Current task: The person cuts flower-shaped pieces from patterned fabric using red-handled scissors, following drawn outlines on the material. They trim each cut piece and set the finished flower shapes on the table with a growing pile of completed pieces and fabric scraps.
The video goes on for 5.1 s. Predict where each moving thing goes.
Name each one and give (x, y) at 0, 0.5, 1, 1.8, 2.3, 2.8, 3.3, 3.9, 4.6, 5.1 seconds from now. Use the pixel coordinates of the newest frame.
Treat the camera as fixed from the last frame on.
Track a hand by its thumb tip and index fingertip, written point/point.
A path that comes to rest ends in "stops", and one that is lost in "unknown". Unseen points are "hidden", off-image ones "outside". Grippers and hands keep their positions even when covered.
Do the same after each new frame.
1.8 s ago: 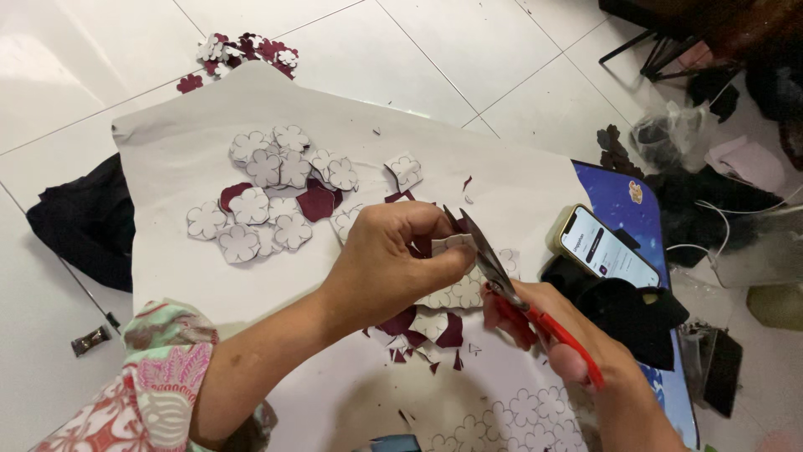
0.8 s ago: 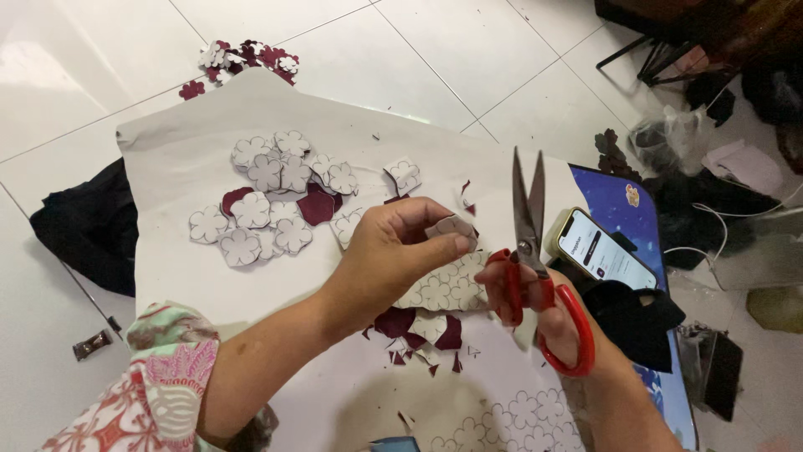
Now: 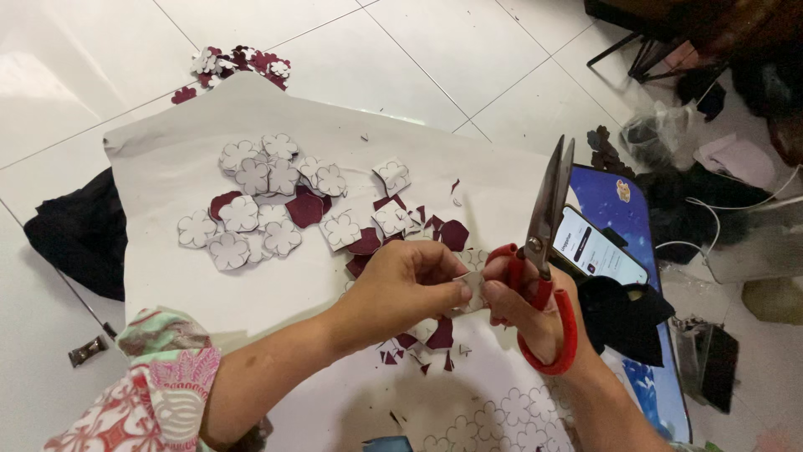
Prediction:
red-handled scissors: (537, 251) (525, 262) (499, 281) (498, 289) (499, 290) (500, 290) (498, 289) (546, 244) (528, 232) (526, 232)
small flower-outlined fabric piece: (470, 286) (464, 265) (450, 237) (449, 240) (445, 238) (444, 237) (445, 237) (460, 280) (470, 261) (466, 261)
left hand: (468, 291)/(467, 289) (464, 277)/(463, 274) (455, 243)/(452, 245) (458, 246)/(450, 253) (456, 242)/(448, 250) (455, 240)/(450, 247) (453, 241)/(450, 245) (456, 292)/(474, 264) (454, 268)/(458, 250) (442, 263)/(457, 246)
right hand: (494, 287)/(491, 285) (490, 296)/(486, 288) (546, 328)/(467, 300) (553, 335)/(471, 319) (498, 288)/(489, 327) (516, 309)/(490, 323) (566, 334)/(485, 322) (493, 292)/(487, 266) (481, 271)/(475, 268) (476, 271)/(478, 271)

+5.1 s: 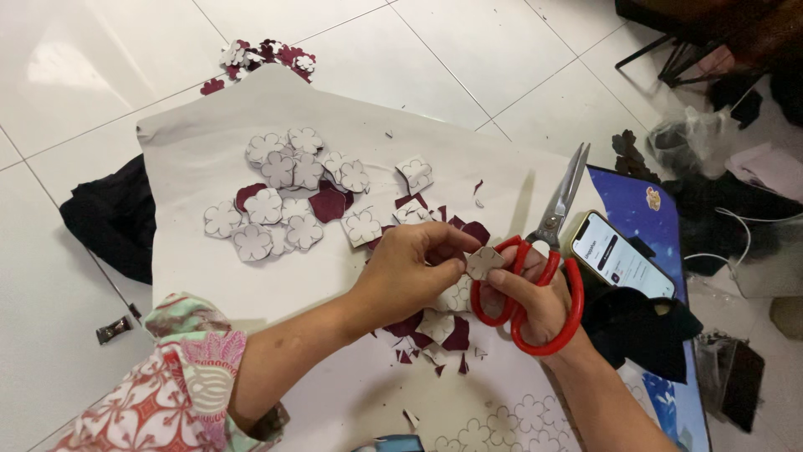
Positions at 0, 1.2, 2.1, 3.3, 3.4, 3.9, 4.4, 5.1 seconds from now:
red-handled scissors: (546, 236) (539, 240) (515, 266) (508, 289) (508, 289) (506, 292) (508, 291) (556, 242)
small flower-outlined fabric piece: (483, 262) (472, 270) (457, 238) (461, 237) (460, 238) (458, 240) (456, 241) hidden
left hand: (459, 264)/(474, 247) (466, 264)/(471, 259) (467, 237)/(481, 227) (472, 239)/(449, 185) (471, 240)/(449, 185) (473, 241)/(451, 188) (471, 243)/(451, 187) (302, 165)/(302, 162)
right hand: (492, 273)/(494, 273) (489, 277)/(491, 270) (528, 309)/(483, 289) (544, 347)/(480, 309) (542, 351)/(480, 309) (544, 359)/(481, 304) (551, 348)/(499, 332) (620, 277)/(513, 273)

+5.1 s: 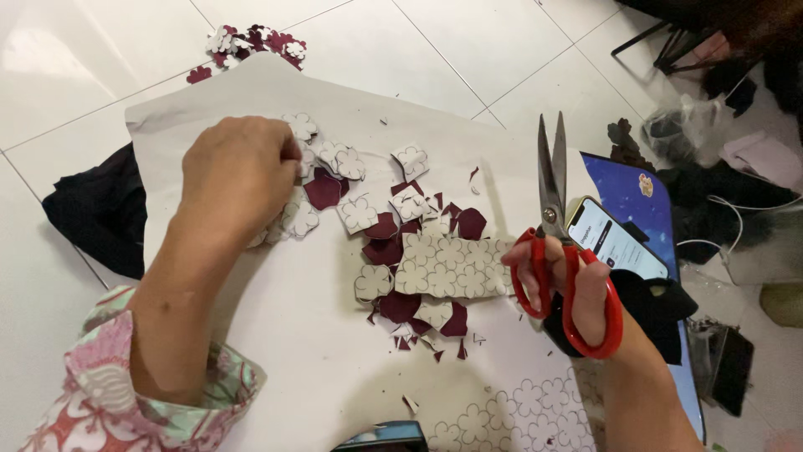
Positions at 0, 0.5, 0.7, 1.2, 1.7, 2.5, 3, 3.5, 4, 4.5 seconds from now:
red-handled scissors: (553, 230) (552, 231) (559, 226) (552, 221) (555, 218) (517, 270) (501, 288) stops
square flower-outlined fabric piece: (358, 213) (358, 213) (358, 213) (358, 213) (358, 213) (464, 227) (454, 236) stops
flower-patterned fabric strip: (452, 266) (469, 272) (458, 242) (461, 204) stops
left hand: (296, 154)/(295, 151) (426, 255)/(424, 236) (432, 231)/(429, 214) (366, 261)/(369, 252) (325, 187)/(318, 167) (469, 233)/(467, 228) (465, 245)/(453, 252) (462, 236)/(453, 251) (465, 241)/(454, 256) (469, 246)/(455, 259)
right hand: (618, 264)/(510, 262) (604, 265)/(508, 262) (598, 261)/(511, 259) (585, 242)/(507, 256) (592, 242)/(509, 254) (552, 341)/(479, 275) (544, 355)/(470, 290) (542, 354)/(466, 294) (502, 318)/(480, 322) (503, 321)/(469, 321)

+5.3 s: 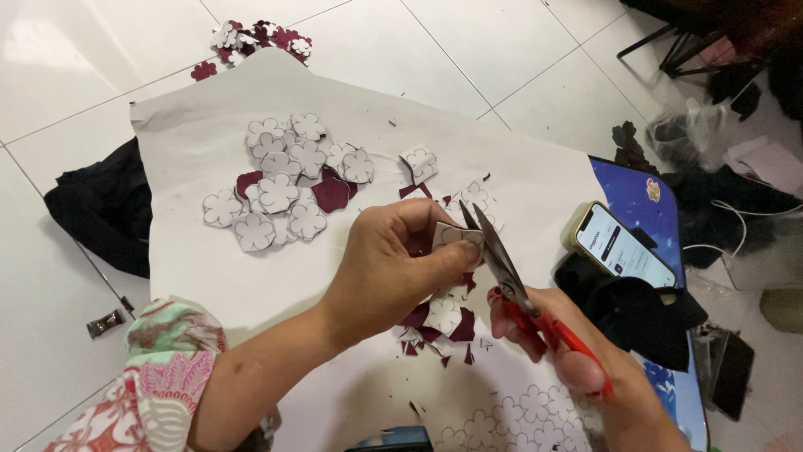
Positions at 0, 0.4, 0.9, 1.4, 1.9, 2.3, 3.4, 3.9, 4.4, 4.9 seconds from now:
red-handled scissors: (521, 299) (528, 298) (526, 269) (546, 252) (534, 260) (506, 283) (512, 295) (525, 299) (524, 281) (522, 293)
square flower-outlined fabric piece: (458, 242) (452, 240) (472, 274) (479, 283) (453, 240) (460, 228) (463, 237) (457, 234) (452, 226) (460, 245)
left hand: (472, 250)/(465, 256) (466, 252)/(459, 258) (482, 278)/(475, 273) (476, 292)/(475, 278) (463, 243)/(455, 232) (461, 228)/(448, 221) (465, 244)/(452, 232) (466, 242)/(452, 222) (462, 230)/(466, 227) (472, 257)/(467, 262)
right hand: (501, 306)/(500, 327) (536, 323)/(528, 335) (497, 305)/(492, 288) (508, 297)/(503, 286) (539, 304)/(483, 272) (547, 338)/(469, 300) (502, 298)/(480, 323) (510, 300)/(506, 322) (579, 352)/(500, 298) (553, 350)/(504, 315)

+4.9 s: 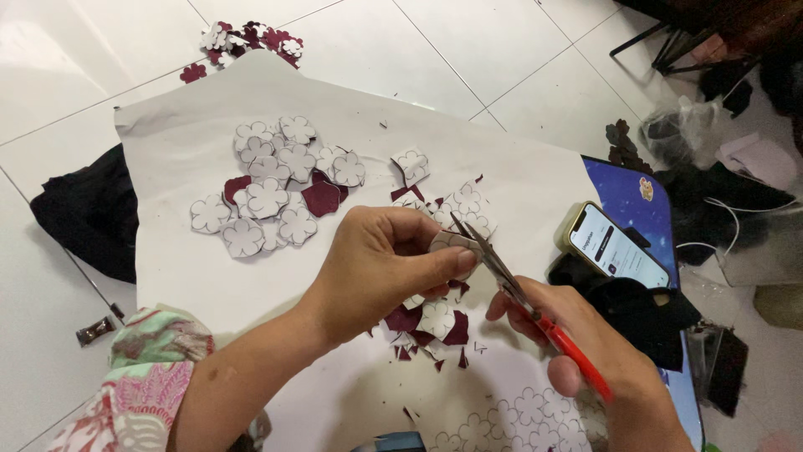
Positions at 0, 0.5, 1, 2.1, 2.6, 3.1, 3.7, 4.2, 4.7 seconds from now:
red-handled scissors: (517, 294) (524, 301) (557, 244) (573, 215) (590, 219) (539, 263) (521, 307) (516, 301) (506, 286)
square flower-outlined fabric piece: (453, 247) (450, 248) (320, 172) hidden hidden hidden hidden hidden hidden
flower-patterned fabric strip: (463, 211) (463, 211) (463, 211) (518, 232) (498, 256) (434, 177) (446, 202) (445, 214) (434, 194)
left hand: (466, 259)/(461, 264) (462, 257)/(455, 265) (318, 178)/(322, 187) (471, 251)/(477, 234) (463, 308)/(489, 268) (433, 230)/(446, 166) (424, 239)/(445, 174) (427, 221)/(447, 182) (432, 209)/(418, 147)
right hand: (547, 352)/(500, 315) (596, 358)/(532, 337) (633, 298)/(528, 288) (544, 256)/(537, 252) (535, 255)/(539, 252) (565, 316)/(513, 278) (588, 357)/(505, 332) (583, 347)/(498, 331) (560, 323)/(489, 316)

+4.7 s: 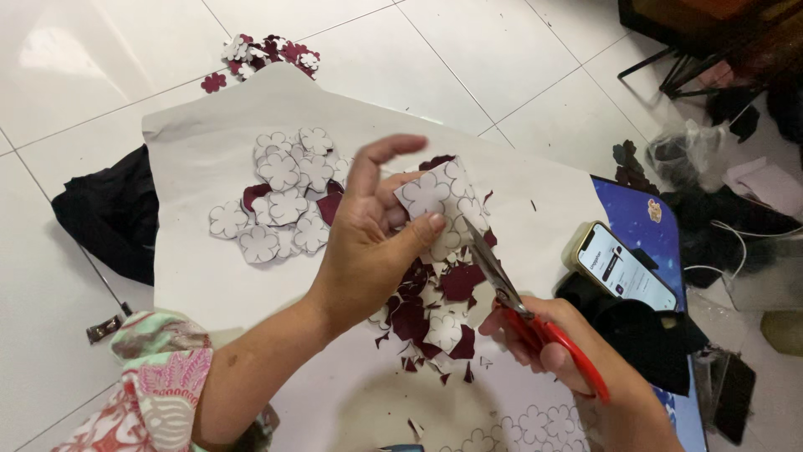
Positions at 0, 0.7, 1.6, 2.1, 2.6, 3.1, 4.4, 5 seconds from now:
red-handled scissors: (512, 301) (510, 306) (513, 305) (521, 309) (518, 315) (516, 315) (492, 304) (491, 303)
flower-patterned fabric strip: (445, 208) (464, 211) (467, 215) (471, 225) (472, 233) (472, 227) (465, 218) (469, 219)
left hand: (441, 222)/(430, 161) (462, 256)/(468, 172) (468, 265)/(467, 175) (470, 271)/(477, 183) (467, 278)/(487, 193) (469, 273)/(485, 192) (472, 265)/(470, 183) (475, 268)/(474, 184)
right hand: (566, 341)/(493, 331) (518, 315)/(483, 326) (506, 300)/(492, 330) (578, 339)/(499, 340) (518, 298)/(508, 348) (597, 356)/(498, 353) (586, 354)/(467, 351) (586, 358)/(460, 349)

